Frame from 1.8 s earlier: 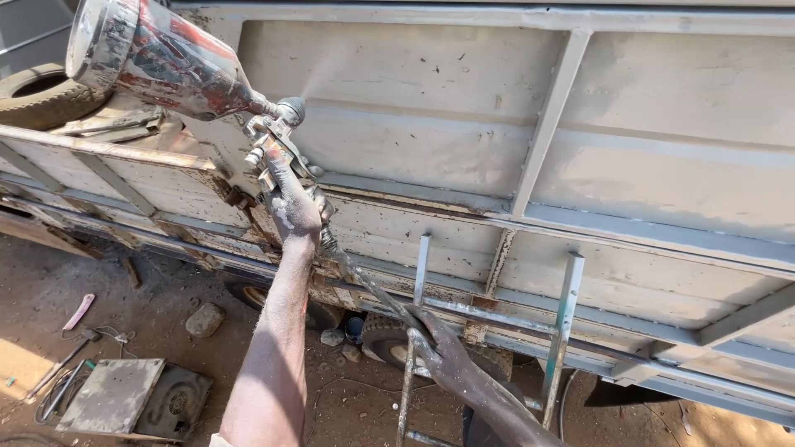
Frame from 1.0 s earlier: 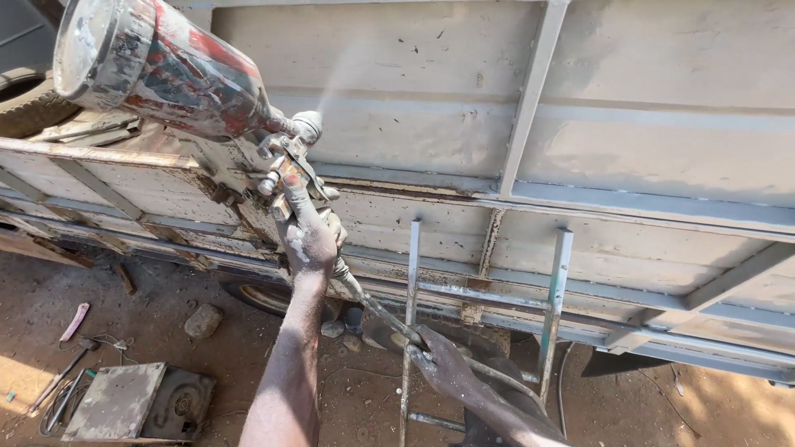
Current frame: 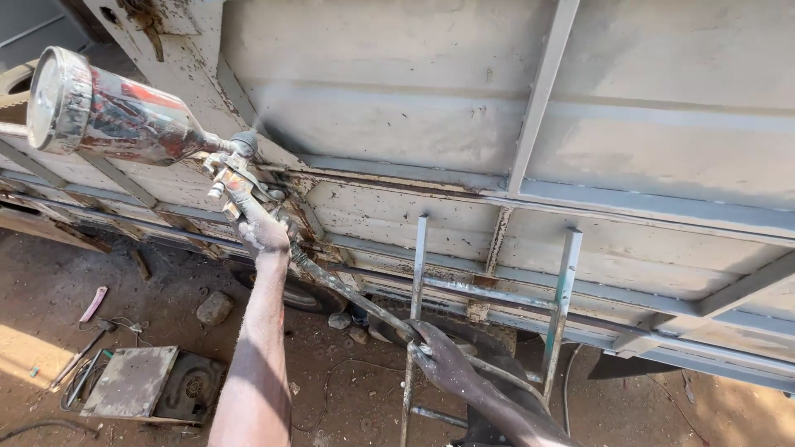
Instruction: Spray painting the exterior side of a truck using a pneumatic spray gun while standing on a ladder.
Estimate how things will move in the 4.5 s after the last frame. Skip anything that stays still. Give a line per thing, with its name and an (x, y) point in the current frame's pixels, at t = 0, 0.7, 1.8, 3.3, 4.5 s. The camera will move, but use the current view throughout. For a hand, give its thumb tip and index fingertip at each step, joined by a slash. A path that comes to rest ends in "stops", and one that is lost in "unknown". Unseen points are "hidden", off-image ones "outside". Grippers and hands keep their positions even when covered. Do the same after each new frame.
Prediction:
paint-spattered spray gun with red cup: (168, 134) (325, 131) (189, 171) (218, 180) (298, 200)
grey air hose: (404, 328) (446, 356) (428, 335) (412, 331) (453, 355)
left hand: (227, 182)/(247, 185) (365, 204)/(381, 203) (254, 215)/(256, 209) (263, 218)/(267, 220) (337, 247)/(355, 251)
right hand: (409, 347)/(408, 321) (435, 358)/(439, 334) (431, 374)/(429, 352) (398, 321)/(394, 297) (409, 360)/(408, 333)

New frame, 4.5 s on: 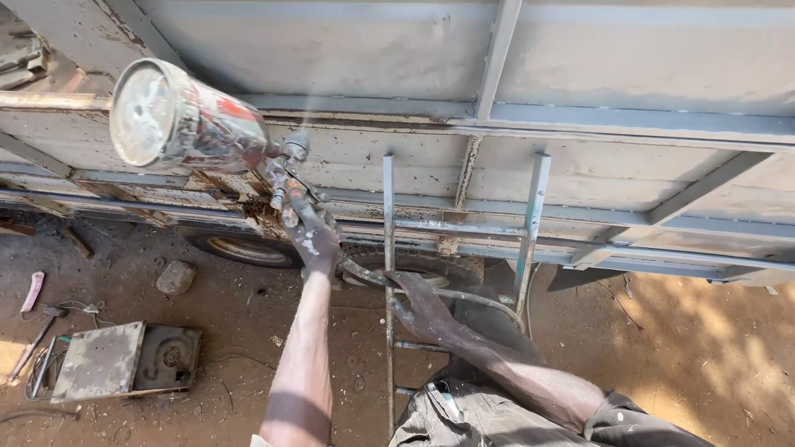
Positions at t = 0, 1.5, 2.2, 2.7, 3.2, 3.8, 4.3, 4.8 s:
paint-spattered spray gun with red cup: (238, 140) (260, 133) (253, 135) (348, 113) (235, 76) (308, 60) (412, 54) (324, 61)
grey air hose: (435, 292) (430, 273) (420, 272) (442, 279) (408, 265) (415, 271) (454, 265) (425, 267)
left hand: (296, 192)/(317, 195) (304, 180)/(333, 193) (301, 183)/(319, 185) (366, 170)/(377, 180) (263, 126)/(264, 137) (324, 104)/(320, 131) (403, 105)/(405, 132) (323, 103)/(332, 131)
right hand: (390, 302)/(386, 276) (404, 328)/(399, 320) (405, 335)/(399, 327) (412, 327)/(406, 321) (412, 286)/(404, 282) (409, 303)/(402, 298) (421, 298)/(418, 297) (427, 300)/(419, 300)

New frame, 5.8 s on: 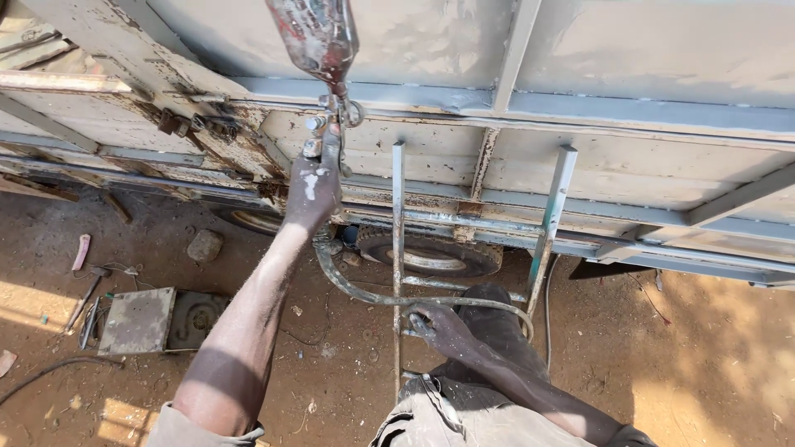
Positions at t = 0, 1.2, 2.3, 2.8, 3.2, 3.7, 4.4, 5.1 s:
paint-spattered spray gun with red cup: (329, 65) (540, 169) (713, 105) (647, 153) (627, 177) (437, 223) (380, 250) outside
grey air hose: (416, 300) (547, 325) (592, 310) (585, 321) (527, 303) hidden hidden (437, 222)
left hand: (331, 134)/(340, 147) (540, 312)/(504, 235) (478, 326)/(475, 310) (468, 328)/(467, 314) (465, 294)/(467, 285) (386, 249)/(385, 225) (371, 281)/(377, 294) (339, 240)/(338, 231)
right hand: (409, 317)/(402, 313) (517, 259)/(538, 223) (633, 185)/(623, 188) (586, 232)/(581, 235) (557, 237)/(556, 224) (445, 282)/(453, 246) (429, 287)/(431, 268) (350, 74)/(349, 61)

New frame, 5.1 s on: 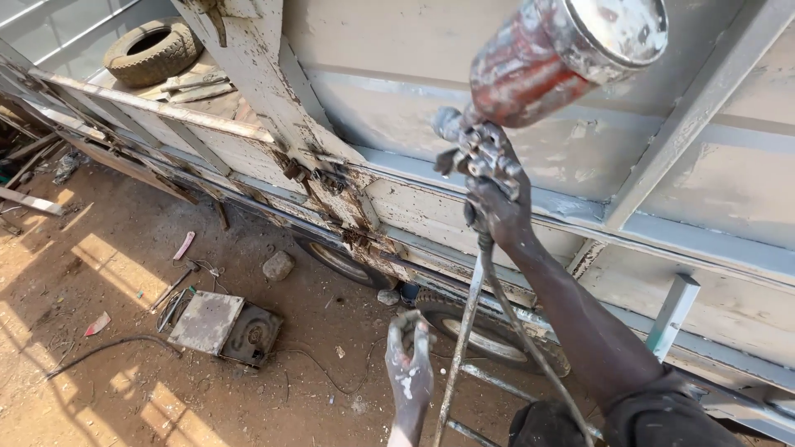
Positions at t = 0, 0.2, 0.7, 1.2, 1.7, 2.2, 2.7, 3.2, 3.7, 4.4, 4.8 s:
paint-spattered spray gun with red cup: (509, 97) (450, 69) (396, 73) (405, 46) (383, 105) (394, 119) (376, 165) (284, 201) (259, 186) (245, 187) (192, 114)
grey air hose: (528, 341) (490, 289) (471, 269) (492, 313) (520, 316) (539, 345) (501, 368) (535, 424) (533, 419) (549, 446) (510, 392)
left hand: (418, 325)/(418, 314) (431, 279)/(426, 265) (429, 276)/(424, 265) (432, 279)/(426, 266) (438, 298)/(433, 285) (459, 319)/(458, 308) (439, 356)/(440, 346) (405, 378)/(407, 367) (407, 377)/(410, 366) (382, 391)/(385, 376) (384, 385)/(386, 370)
right hand: (470, 181)/(471, 169) (421, 141)/(426, 96) (394, 143)/(398, 95) (393, 114)/(408, 69) (404, 161)/(394, 128) (423, 184)/(413, 143) (396, 227)/(393, 190) (344, 227)/(326, 195) (337, 224)/(302, 184) (319, 230)/(297, 189) (263, 190)/(297, 142)

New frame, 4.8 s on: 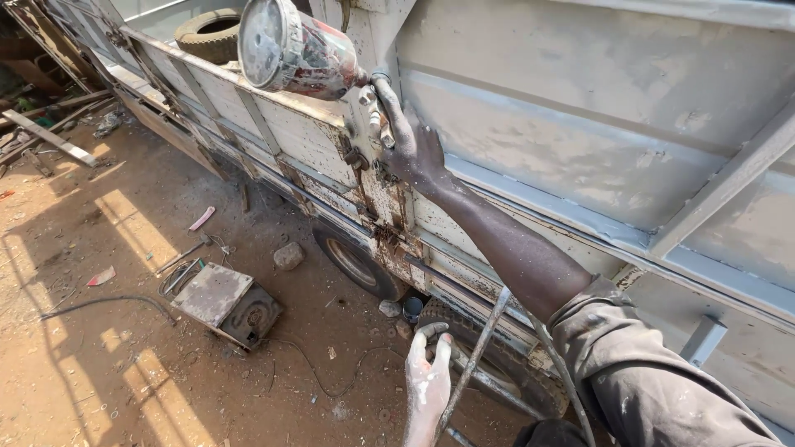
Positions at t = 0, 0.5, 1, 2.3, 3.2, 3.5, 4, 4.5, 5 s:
paint-spattered spray gun with red cup: (333, 72) (314, 26) (321, 48) outside (693, 203) (613, 148) (661, 169) outside outside
grey air hose: (559, 366) (564, 372) (561, 365) (628, 428) (581, 252) (550, 233) (555, 255) (665, 384) outside
left hand: (444, 338)/(445, 328) (438, 336)/(441, 327) (441, 343)/(444, 334) (541, 368)/(545, 359) (511, 301)/(510, 297) (506, 295)/(505, 290) (499, 303)/(499, 297) (568, 325)/(573, 317) (643, 356)/(654, 346)
right hand: (372, 148)/(405, 116) (389, 111)/(368, 39) (387, 116)/(370, 68) (712, 287)/(741, 269) (596, 206)/(598, 175) (553, 173)/(561, 148) (571, 190)/(591, 171) (771, 307)/outside outside

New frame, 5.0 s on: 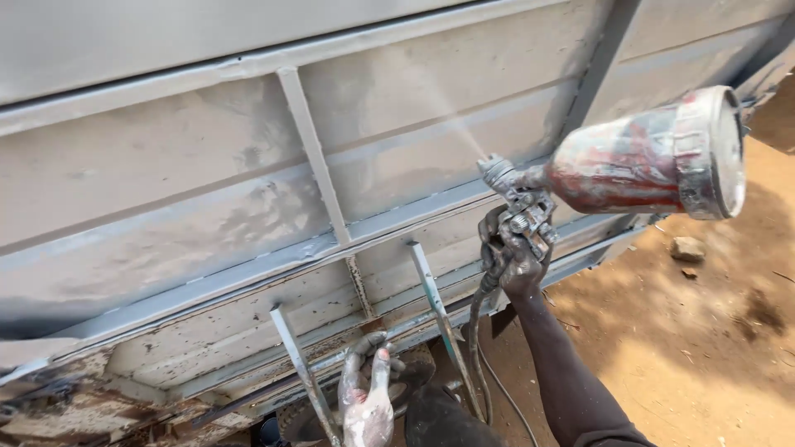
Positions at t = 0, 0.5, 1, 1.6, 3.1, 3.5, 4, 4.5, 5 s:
paint-spattered spray gun with red cup: (590, 176) outside (719, 155) (558, 216) (373, 323) (396, 307) (405, 316) (398, 310) (398, 316)
grey air hose: (478, 354) (552, 323) (543, 342) (541, 393) (445, 386) (441, 376) (447, 377) (454, 388) (462, 387)
left hand: (381, 352)/(381, 336) (384, 359)/(383, 349) (391, 370)/(391, 358) (397, 384)/(398, 373) (340, 423)/(313, 438) (337, 416)/(324, 417) (333, 415)/(321, 418) (330, 407)/(313, 412) (329, 404)/(314, 409)
right hand: (516, 232)/(521, 219) (678, 164)/(694, 146) (631, 214)/(661, 189) (538, 287)/(557, 274) (393, 350)/(386, 334) (414, 341)/(407, 322) (419, 348)/(409, 332) (414, 346)/(407, 325) (411, 347)/(406, 335)

